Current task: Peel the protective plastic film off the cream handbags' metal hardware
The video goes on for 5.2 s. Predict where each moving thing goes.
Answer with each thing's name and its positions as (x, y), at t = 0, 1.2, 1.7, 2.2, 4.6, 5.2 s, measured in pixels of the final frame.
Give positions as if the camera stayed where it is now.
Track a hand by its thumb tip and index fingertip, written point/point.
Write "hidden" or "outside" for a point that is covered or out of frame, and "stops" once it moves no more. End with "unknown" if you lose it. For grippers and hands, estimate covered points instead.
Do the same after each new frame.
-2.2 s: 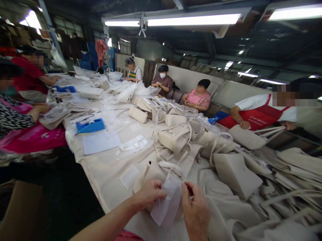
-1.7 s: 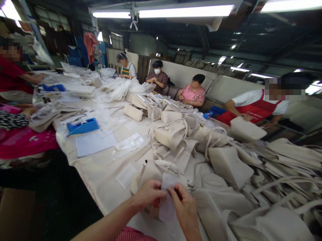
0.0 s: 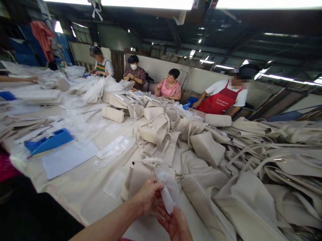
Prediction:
translucent white protective sheet: (168, 191) (149, 198) (143, 208) (142, 207) (149, 191) (148, 183)
left hand: (167, 185)/(166, 184) (154, 183)/(154, 185) (143, 190)/(140, 191) (149, 192)/(148, 193) (153, 178)/(151, 185) (148, 185)/(150, 187)

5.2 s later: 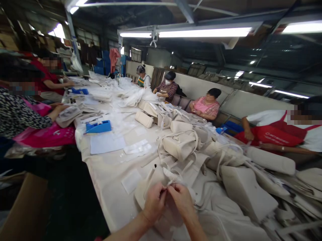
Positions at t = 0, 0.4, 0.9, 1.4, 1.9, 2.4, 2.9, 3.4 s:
cream handbag with gold zipper: (157, 189) (157, 189) (157, 189) (157, 189) (157, 189) (163, 192) (165, 157) (169, 202)
translucent white protective sheet: (167, 189) (158, 205) (159, 207) (164, 211) (162, 210) (165, 198) (193, 115) hidden
left hand: (165, 191)/(168, 195) (166, 190)/(165, 190) (167, 190)/(161, 191) (163, 224)/(161, 212) (161, 205)/(158, 213) (153, 192)/(153, 202) (121, 158)/(127, 159) (157, 181)/(156, 176)
right hand: (168, 186)/(168, 193) (167, 187)/(167, 196) (165, 189)/(165, 185) (169, 184)/(171, 183) (169, 182)/(169, 182) (176, 169)/(175, 168) (252, 146)/(219, 133) (217, 193)/(197, 179)

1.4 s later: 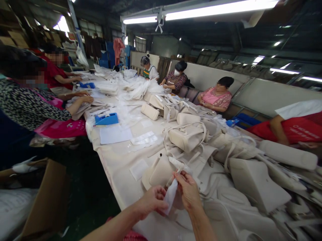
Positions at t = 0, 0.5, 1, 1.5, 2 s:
cream handbag with gold zipper: (164, 181) (164, 181) (169, 179) (171, 146) (175, 188)
translucent white protective sheet: (170, 195) (168, 194) (170, 185) (203, 100) hidden
left hand: (169, 206)/(167, 196) (167, 190)/(164, 197) (159, 179)/(159, 188) (128, 146)/(134, 148) (163, 169)/(162, 164)
right hand: (175, 172)/(177, 171) (175, 169)/(175, 170) (182, 157)/(181, 157) (271, 132)/(232, 119) (224, 181)/(204, 168)

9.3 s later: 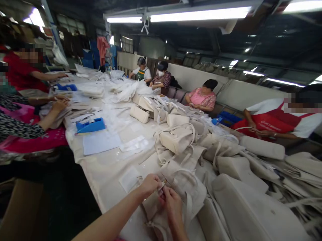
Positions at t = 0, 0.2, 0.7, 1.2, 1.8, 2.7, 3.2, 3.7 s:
small white protective wrap: (162, 189) (161, 188) (162, 189) (162, 188) (162, 186) (163, 183) (164, 184) (164, 181)
left hand: (161, 187)/(161, 188) (161, 187)/(160, 188) (164, 188)/(160, 188) (164, 187)/(160, 185) (164, 185)/(161, 185) (165, 182)/(163, 185) (163, 183)/(164, 186) (164, 188)/(168, 188)
right hand: (163, 185)/(161, 189) (162, 185)/(161, 187) (163, 185)/(162, 187) (164, 184)/(163, 188) (165, 185)/(164, 185) (164, 180)/(163, 185) (164, 182)/(164, 186) (167, 179)/(165, 188)

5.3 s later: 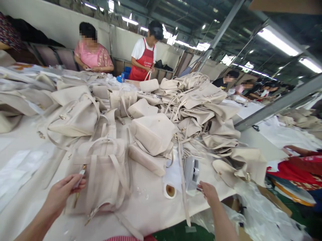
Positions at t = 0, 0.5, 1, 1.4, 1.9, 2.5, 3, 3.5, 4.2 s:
small white protective wrap: (79, 179) (81, 177) (79, 180) (76, 185) (84, 183) (86, 185) (84, 186) (82, 188) (84, 190)
left hand: (83, 176)/(84, 177) (83, 175)/(85, 176) (82, 176)/(85, 183) (78, 184)/(84, 191) (82, 187)/(88, 186) (85, 185)/(89, 184) (86, 184)/(81, 187) (84, 190)/(81, 190) (84, 185)/(80, 191)

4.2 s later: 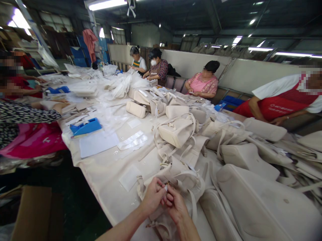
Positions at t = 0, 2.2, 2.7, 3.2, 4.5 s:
cream handbag with snap button: (264, 204) (264, 204) (257, 210) (245, 220) (169, 214)
right hand: (167, 183)/(165, 188) (301, 202)/(293, 198) unknown

